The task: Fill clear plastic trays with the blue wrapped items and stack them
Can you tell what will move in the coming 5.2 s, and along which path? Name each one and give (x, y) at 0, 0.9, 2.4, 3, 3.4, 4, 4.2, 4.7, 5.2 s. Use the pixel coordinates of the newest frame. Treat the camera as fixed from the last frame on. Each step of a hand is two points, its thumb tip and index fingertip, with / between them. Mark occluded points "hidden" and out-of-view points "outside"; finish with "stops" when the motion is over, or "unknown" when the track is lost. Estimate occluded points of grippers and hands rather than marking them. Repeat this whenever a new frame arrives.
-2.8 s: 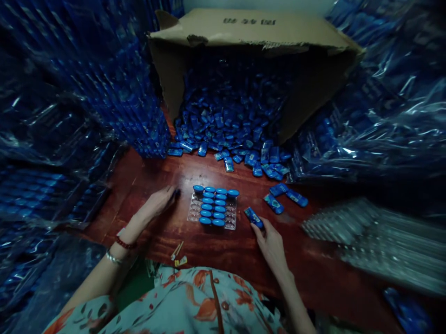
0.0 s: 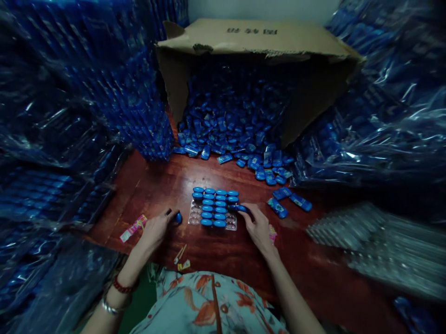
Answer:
blue wrapped item: (177, 218) (199, 196) stops
blue wrapped item: (238, 208) (233, 201) (234, 197) stops
blue wrapped item: hidden hidden (204, 156) (174, 209) (198, 205) (198, 201) stops
blue wrapped item: (277, 208) (277, 208) (256, 221) (235, 211) (232, 206) (232, 204) (233, 202) stops
blue wrapped item: hidden hidden hidden hidden hidden hidden hidden (187, 149) (184, 184)
blue wrapped item: hidden hidden hidden hidden hidden hidden hidden (224, 160) (246, 192)
left hand: (170, 219)/(177, 214) (195, 205)/(200, 202) (208, 164)/(210, 155) (168, 211)/(169, 208) (188, 216)/(196, 207) (193, 213)/(202, 214) (192, 209)/(200, 206) (197, 152)/(194, 146) (182, 187)/(182, 184)
right hand: (244, 212)/(240, 206) (240, 214)/(228, 207) (259, 225)/(260, 222) (244, 215)/(233, 208) (243, 215)/(230, 209) (239, 213)/(229, 213) (240, 214)/(227, 208) (228, 158)/(227, 152) (242, 193)/(247, 188)

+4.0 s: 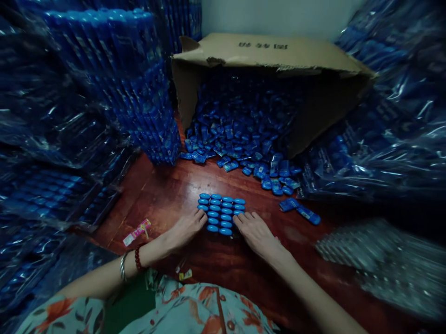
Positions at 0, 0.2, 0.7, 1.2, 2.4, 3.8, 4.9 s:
clear plastic tray: (220, 217) (220, 214) (218, 216) (218, 216) (218, 215) (228, 212) (228, 212)
blue wrapped item: (203, 208) (203, 202) (213, 199) stops
blue wrapped item: hidden hidden (194, 154) (189, 189) (199, 216) (211, 205) (211, 205)
blue wrapped item: hidden hidden (230, 165) (250, 199) (237, 222) (246, 220) (246, 220)
blue wrapped item: hidden hidden hidden hidden hidden (197, 156) (188, 223)
blue wrapped item: (289, 205) (289, 205) (289, 205) (289, 205) (289, 205) (261, 197) (243, 237)
left hand: (197, 220)/(206, 221) (196, 215)/(205, 213) (203, 158)/(201, 152) (187, 192)/(187, 189) (189, 223)/(198, 215) (205, 162)/(206, 157) (184, 225)/(182, 216)
right hand: (244, 222)/(233, 222) (245, 223)/(232, 217) (234, 165)/(233, 159) (248, 202)/(253, 196) (246, 233)/(234, 230) (258, 200)/(263, 188) (248, 246)/(244, 236)

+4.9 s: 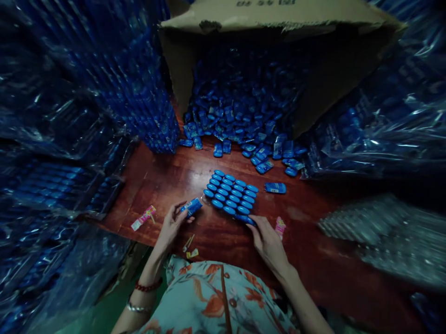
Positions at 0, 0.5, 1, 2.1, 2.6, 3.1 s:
blue wrapped item: (191, 208) (194, 208) (198, 204) (205, 203) (212, 205) (207, 197)
blue wrapped item: (245, 219) (249, 227) (244, 219) (248, 218) (244, 216) (243, 211)
left hand: (187, 210)/(184, 202) (191, 211)/(190, 204) (195, 209)/(196, 201) (200, 205)/(203, 204) (203, 211)/(214, 207) (196, 204)/(205, 202)
right hand: (250, 226)/(246, 217) (257, 228)/(260, 222) (249, 227)/(246, 214) (261, 223)/(251, 218) (248, 216)/(245, 215) (250, 216)/(239, 207)

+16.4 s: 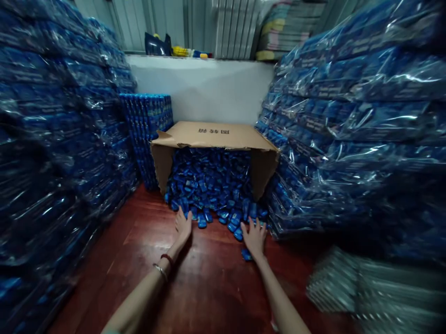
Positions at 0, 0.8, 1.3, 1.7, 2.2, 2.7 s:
heap of blue wrapped items: (211, 190) (211, 192) (211, 193) (213, 203) (211, 232) (208, 259)
left hand: (187, 211)/(179, 206) (187, 184)/(183, 177) unknown
right hand: (244, 221)/(250, 217) (236, 165)/(239, 166) (221, 161)/(221, 163) unknown

